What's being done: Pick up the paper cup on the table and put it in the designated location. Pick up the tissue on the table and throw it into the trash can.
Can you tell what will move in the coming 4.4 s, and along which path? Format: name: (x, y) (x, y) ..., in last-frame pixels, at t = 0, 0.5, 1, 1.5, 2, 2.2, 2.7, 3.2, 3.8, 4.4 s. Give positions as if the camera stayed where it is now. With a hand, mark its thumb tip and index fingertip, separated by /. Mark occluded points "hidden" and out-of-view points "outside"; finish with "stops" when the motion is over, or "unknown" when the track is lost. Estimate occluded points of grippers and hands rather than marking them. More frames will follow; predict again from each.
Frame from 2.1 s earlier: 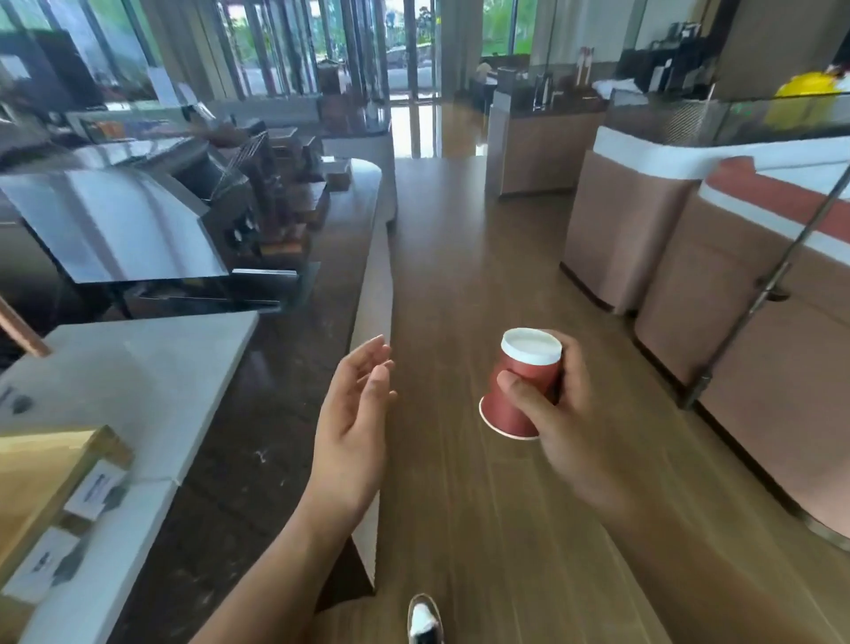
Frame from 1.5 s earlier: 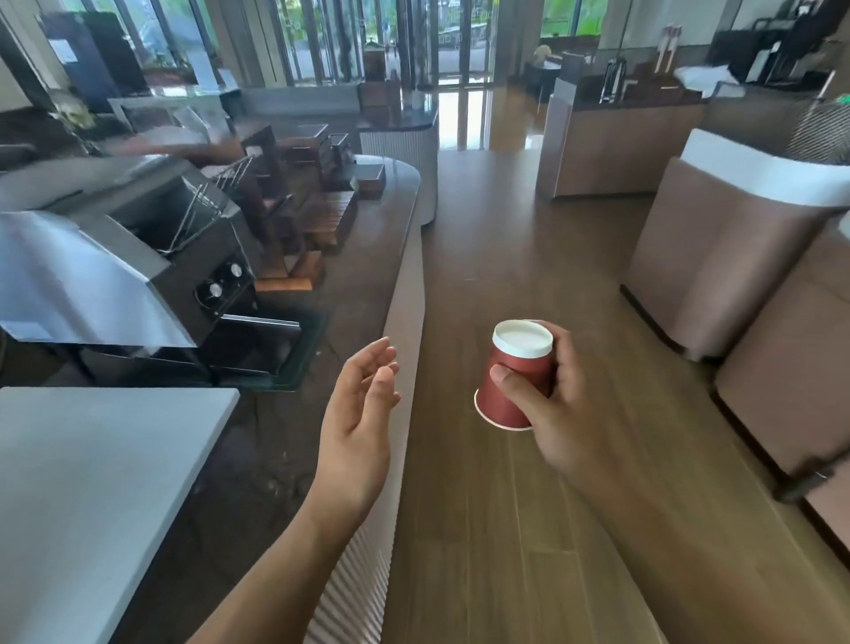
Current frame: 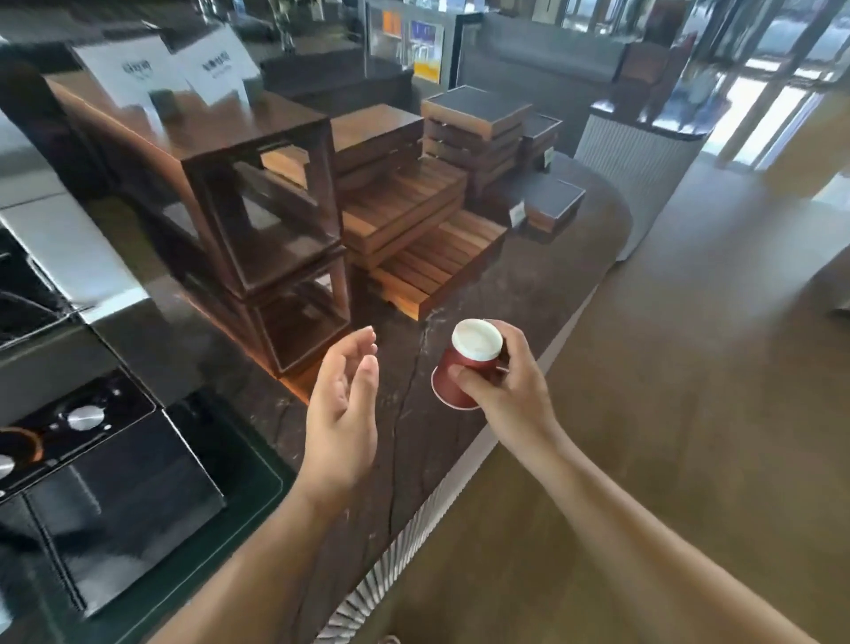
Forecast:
red paper cup: (467, 363) (406, 309) (377, 318) (390, 311) (390, 311) hidden hidden hidden hidden hidden
left hand: (365, 356)/(372, 332) (349, 299)/(339, 291) (349, 301)/(330, 304) (312, 331)/(287, 325) outside outside unknown
right hand: (453, 373)/(476, 326) (397, 312)/(408, 285) (376, 324)/(377, 296) (371, 274)/(356, 276) (239, 424)/(194, 443) outside unknown

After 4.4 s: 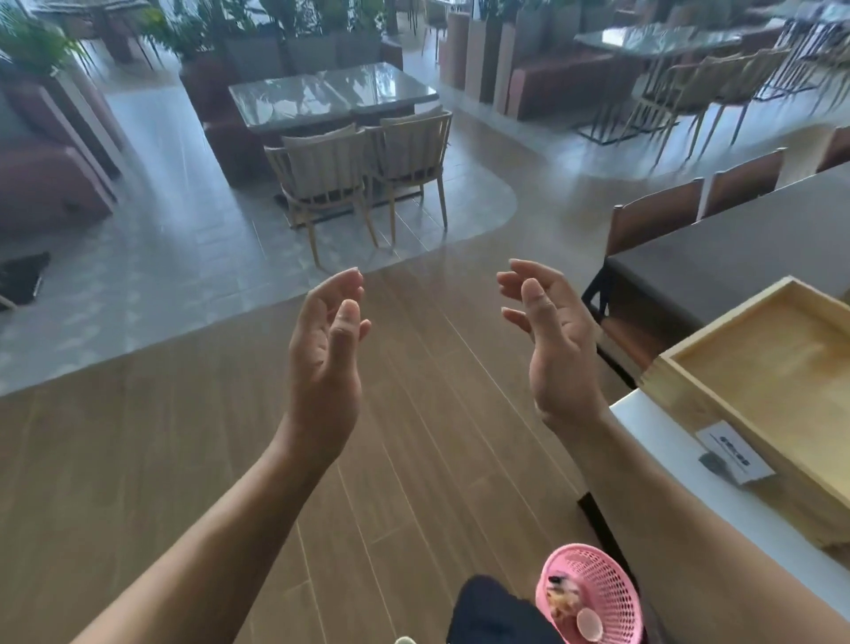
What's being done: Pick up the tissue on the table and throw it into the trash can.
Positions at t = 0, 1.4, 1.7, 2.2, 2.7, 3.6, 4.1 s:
left hand: (347, 304)/(359, 276) (504, 60)/(510, 57) (525, 41)/(533, 44) (593, 26)/(601, 25) (647, 9)/(656, 10) outside outside
right hand: (529, 283)/(511, 266) (566, 64)/(564, 64) (587, 53)/(584, 54) (648, 42)/(646, 41) (700, 18)/(701, 19) (756, 3)/(760, 6) outside

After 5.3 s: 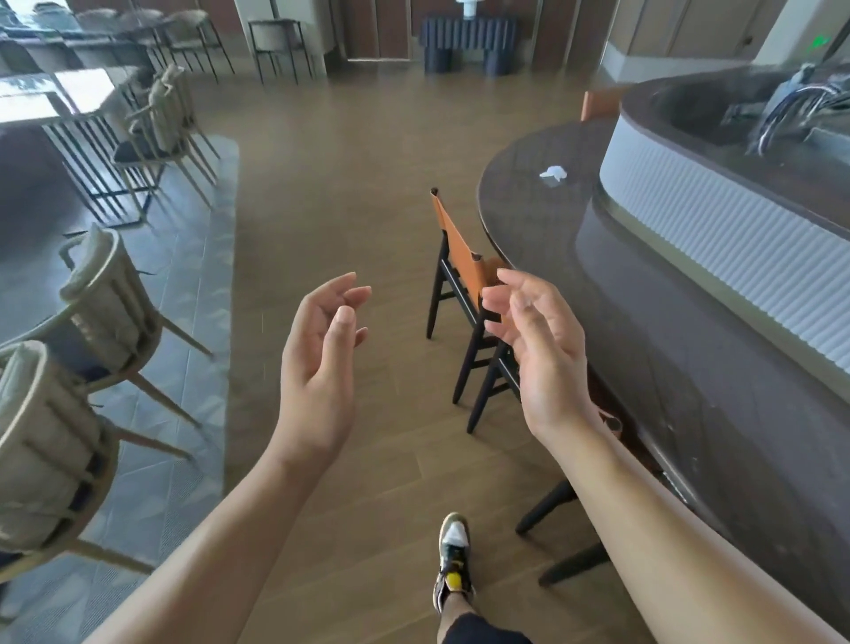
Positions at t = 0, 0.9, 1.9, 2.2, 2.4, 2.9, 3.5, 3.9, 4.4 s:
crumpled white tissue: (554, 174) (554, 174) (554, 174) (554, 174) (554, 174) (550, 172) (547, 171) (542, 119) (534, 115)
left hand: (338, 308)/(356, 281) (377, 87)/(384, 82) (482, 70)/(488, 74) (511, 79)/(517, 83) (525, 90)/(531, 92) (533, 120)/(539, 119) (527, 121)/(533, 124) (533, 108)/(540, 119) (538, 105)/(546, 114)
right hand: (518, 292)/(499, 274) (454, 93)/(450, 95) (531, 86)/(534, 89) (549, 108)/(552, 105) (551, 127)/(557, 123) (547, 175)/(557, 167) (544, 174)/(548, 172) (533, 124)/(542, 117) (531, 89)/(549, 90)

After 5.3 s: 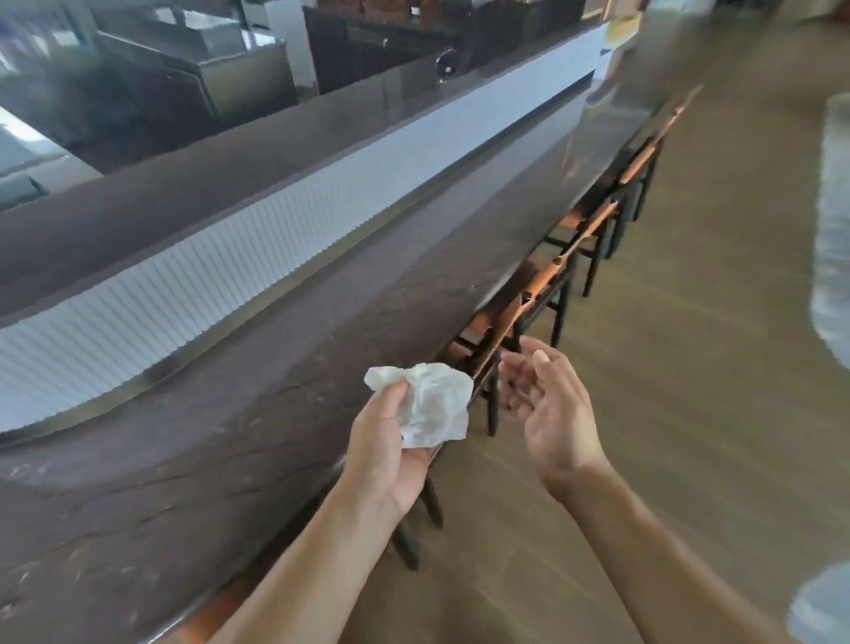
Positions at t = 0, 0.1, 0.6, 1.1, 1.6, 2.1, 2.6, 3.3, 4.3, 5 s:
crumpled white tissue: (428, 404) (501, 398) (685, 338) (725, 217) (806, 170) outside outside outside (794, 23) (766, 14)
left hand: (411, 387)/(443, 387) (491, 381)/(529, 383) (690, 319)/(726, 316) (735, 185)/(750, 187) (818, 136)/(832, 137) outside outside outside outside/(810, 1) outside
right hand: (532, 357)/(517, 345) (617, 360)/(598, 347) (837, 336)/(803, 328) outside/(832, 199) outside outside outside outside outside outside

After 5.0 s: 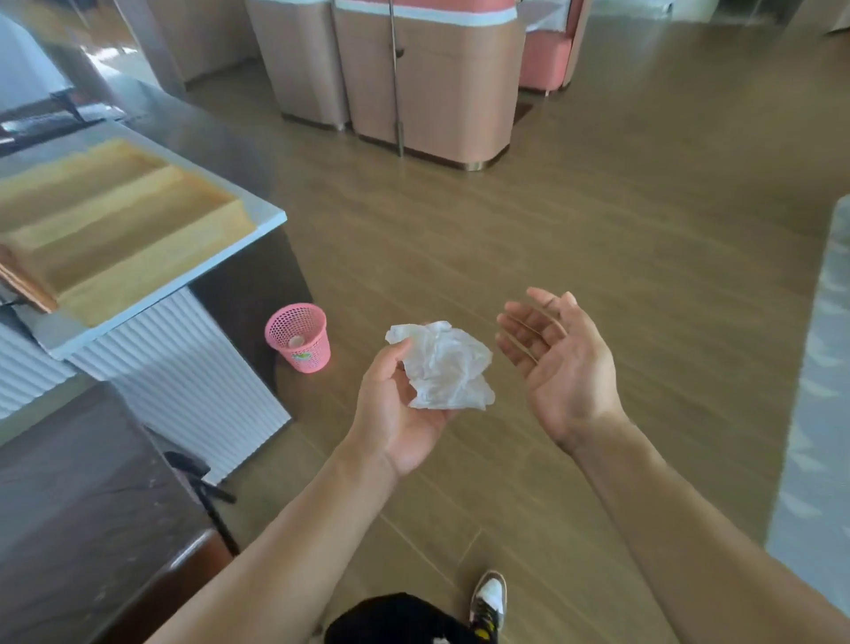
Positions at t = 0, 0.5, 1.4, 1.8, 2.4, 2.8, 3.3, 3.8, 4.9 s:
crumpled white tissue: (442, 365) (446, 290) (349, 249) (329, 276) (330, 326) (322, 345) (312, 342) stops
left hand: (423, 342)/(451, 333) (437, 223)/(450, 218) (330, 164)/(335, 175) (307, 194)/(310, 202) (302, 263)/(305, 262) (297, 286)/(303, 290) (279, 286)/(280, 294) (300, 277)/(299, 274) (359, 228)/(340, 254)
right hand: (561, 300)/(525, 297) (524, 184)/(499, 192) (351, 102)/(339, 119) (312, 129)/(305, 142) (301, 225)/(297, 233) (300, 257)/(297, 267) (298, 258)/(296, 265) (302, 240)/(301, 250) (329, 208)/(323, 231)

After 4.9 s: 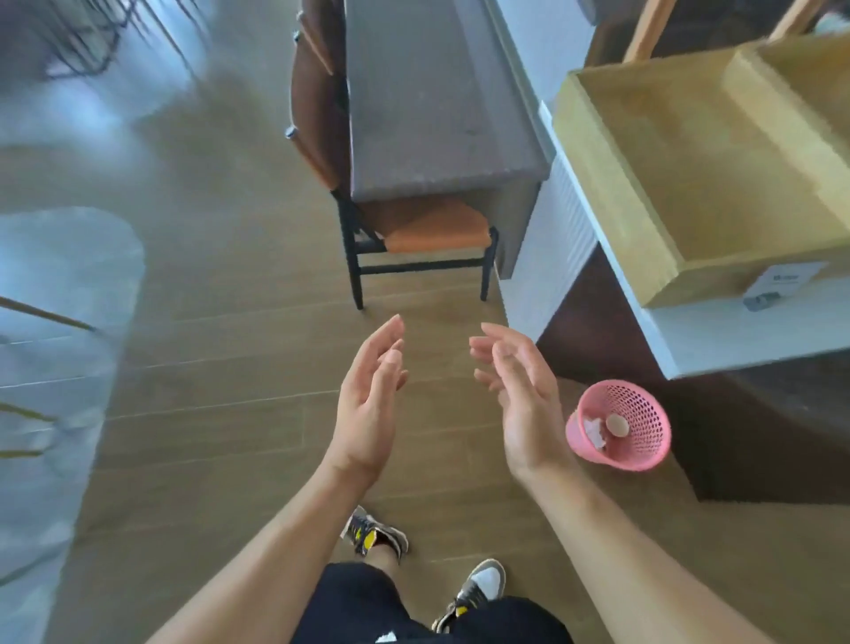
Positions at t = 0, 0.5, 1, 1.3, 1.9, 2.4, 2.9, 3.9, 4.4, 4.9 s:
left hand: (394, 351)/(400, 317) outside/(22, 195) outside outside outside outside outside outside outside outside
right hand: (494, 343)/(477, 328) (141, 169)/(144, 174) outside outside outside outside outside outside outside outside

